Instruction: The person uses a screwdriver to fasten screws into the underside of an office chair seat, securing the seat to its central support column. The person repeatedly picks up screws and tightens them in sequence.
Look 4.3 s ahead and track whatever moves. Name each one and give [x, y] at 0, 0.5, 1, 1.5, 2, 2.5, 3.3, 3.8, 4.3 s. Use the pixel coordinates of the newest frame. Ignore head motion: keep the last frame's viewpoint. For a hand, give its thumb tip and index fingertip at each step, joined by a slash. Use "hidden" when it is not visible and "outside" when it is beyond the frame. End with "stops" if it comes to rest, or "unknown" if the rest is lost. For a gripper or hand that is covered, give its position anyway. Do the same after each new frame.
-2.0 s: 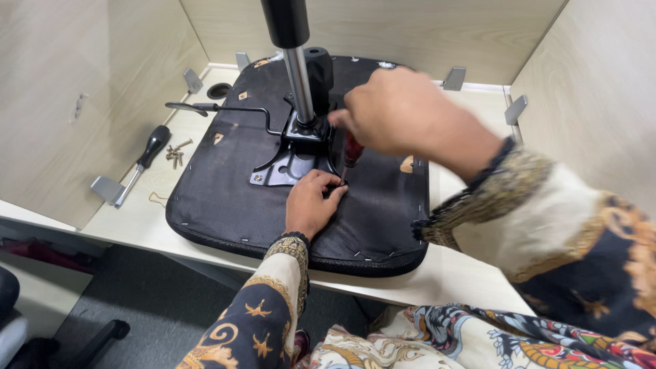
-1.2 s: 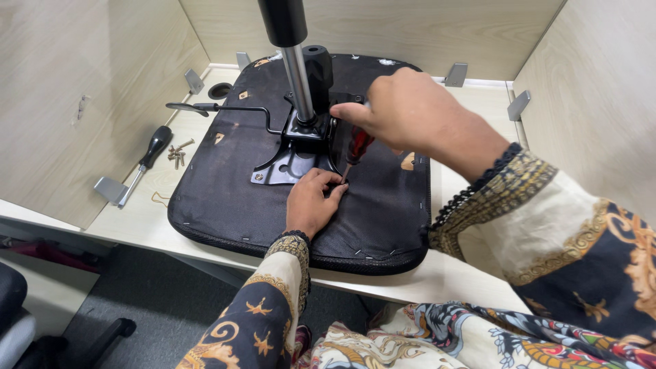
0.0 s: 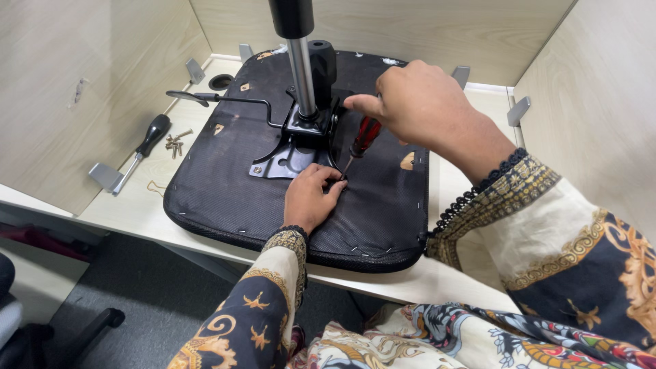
red and black screwdriver: [364, 138] [354, 145] [360, 138] [367, 138] [360, 141] [371, 136] [360, 140] [366, 130] [353, 149]
left hand: [344, 184]/[339, 178] [343, 183]/[339, 178] [344, 184]/[339, 179] [344, 182]/[339, 178] [344, 183]/[339, 180] [344, 182]/[339, 177] [347, 181]/[340, 177] [340, 175]/[334, 173] [292, 157]/[298, 166]
right hand: [352, 105]/[397, 119] [348, 125]/[376, 111] [370, 131]/[366, 116] [362, 128]/[383, 100] [367, 134]/[366, 114] [365, 104]/[392, 112] [348, 115]/[378, 107] [354, 96]/[383, 87] [378, 119]/[380, 140]

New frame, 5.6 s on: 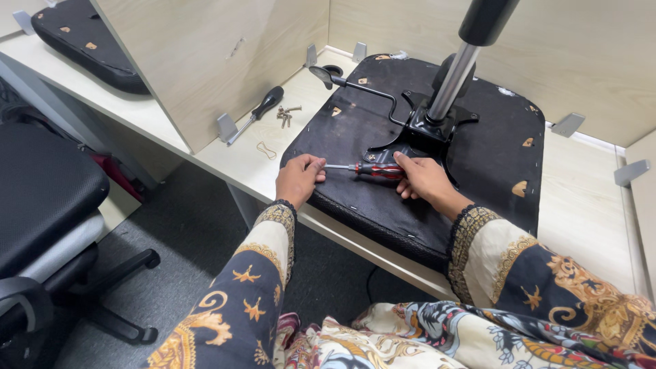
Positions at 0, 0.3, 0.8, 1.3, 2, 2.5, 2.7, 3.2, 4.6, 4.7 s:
red and black screwdriver: [375, 171] [366, 163] [356, 149] [350, 138] [360, 118] [365, 116] [367, 119] [368, 119] [311, 84] [312, 87]
brass-colored screw: hidden hidden hidden hidden hidden hidden [266, 127] [286, 123] [294, 129] [295, 129]
left hand: [322, 161]/[323, 168] [311, 158]/[315, 163] [303, 150]/[306, 159] [303, 134]/[308, 141] [265, 141]/[256, 128] [269, 146]/[267, 140] [272, 148]/[260, 131] [293, 125]/[288, 114] [303, 133]/[299, 114] [302, 132]/[298, 113]
right hand: [399, 153]/[394, 174] [388, 148]/[384, 164] [373, 127]/[379, 147] [359, 120]/[356, 135] [379, 97]/[371, 118] [388, 93]/[371, 114] [390, 94]/[375, 117] [392, 94]/[379, 114] [301, 61]/[315, 73] [303, 64]/[316, 78]

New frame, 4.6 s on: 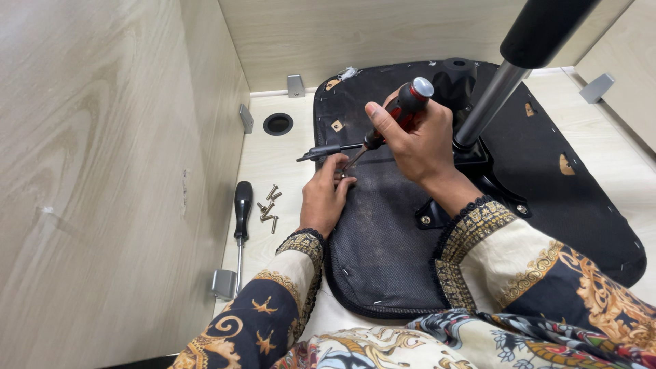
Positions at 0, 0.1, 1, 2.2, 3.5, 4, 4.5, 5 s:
red and black screwdriver: [381, 131] [381, 134] [375, 138] [389, 145] [362, 142] [362, 139] [357, 136] [352, 137]
left hand: [351, 178]/[345, 158] [350, 178]/[344, 157] [338, 177]/[346, 170] [343, 179]/[350, 167] [341, 180]/[345, 173] stops
right hand: [370, 107]/[382, 118] [370, 110]/[382, 122] [363, 117]/[378, 125] [386, 120]/[396, 133] [342, 124]/[371, 126] [338, 125]/[371, 121] [332, 121]/[364, 117] [331, 129]/[355, 92]

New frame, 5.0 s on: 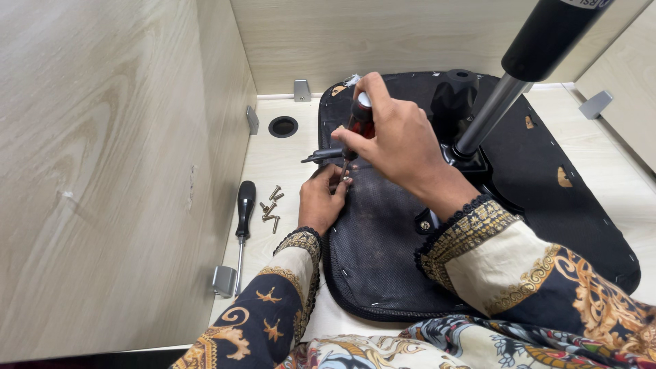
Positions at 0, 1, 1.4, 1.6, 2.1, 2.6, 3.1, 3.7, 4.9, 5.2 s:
red and black screwdriver: [356, 139] [367, 136] [369, 134] [369, 130] [363, 131] [358, 136] [363, 134] [359, 130] stops
left hand: [347, 181]/[347, 179] [345, 185]/[342, 176] [345, 183]/[344, 173] [346, 183]/[345, 173] [346, 182]/[345, 172] [348, 181]/[345, 173] [347, 181]/[345, 175] [345, 181]/[346, 163] [346, 180]/[346, 172] [345, 179]/[346, 171]
right hand: [336, 131]/[360, 96] [352, 117]/[381, 84] [350, 120]/[377, 87] [350, 116]/[378, 82] [345, 119]/[373, 80] [332, 110]/[372, 87] [364, 106]/[371, 95] [342, 104]/[367, 88] [348, 107]/[349, 95] [326, 100]/[360, 66]

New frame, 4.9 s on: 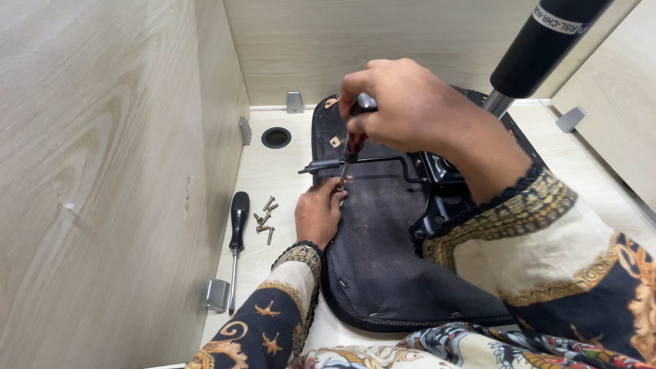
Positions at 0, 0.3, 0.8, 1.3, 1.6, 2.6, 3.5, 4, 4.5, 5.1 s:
right hand: [350, 122]/[350, 110] [328, 114]/[360, 82] [341, 115]/[388, 121] [329, 109]/[368, 120] [344, 124]/[343, 105] [344, 145]/[335, 107] [346, 110]/[385, 118] [346, 116]/[377, 116] [347, 133]/[364, 120] [364, 124]/[356, 108]

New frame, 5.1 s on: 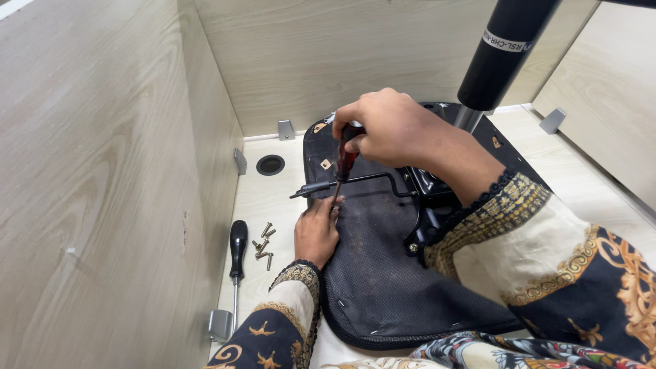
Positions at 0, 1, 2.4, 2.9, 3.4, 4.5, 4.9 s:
red and black screwdriver: [346, 160] [359, 169] [344, 169] [340, 168] stops
right hand: [349, 147]/[341, 134] [337, 157]/[360, 122] [328, 160]/[352, 121] [328, 146]/[354, 143] [340, 163]/[331, 150] [336, 172]/[314, 134] [324, 146]/[359, 151]

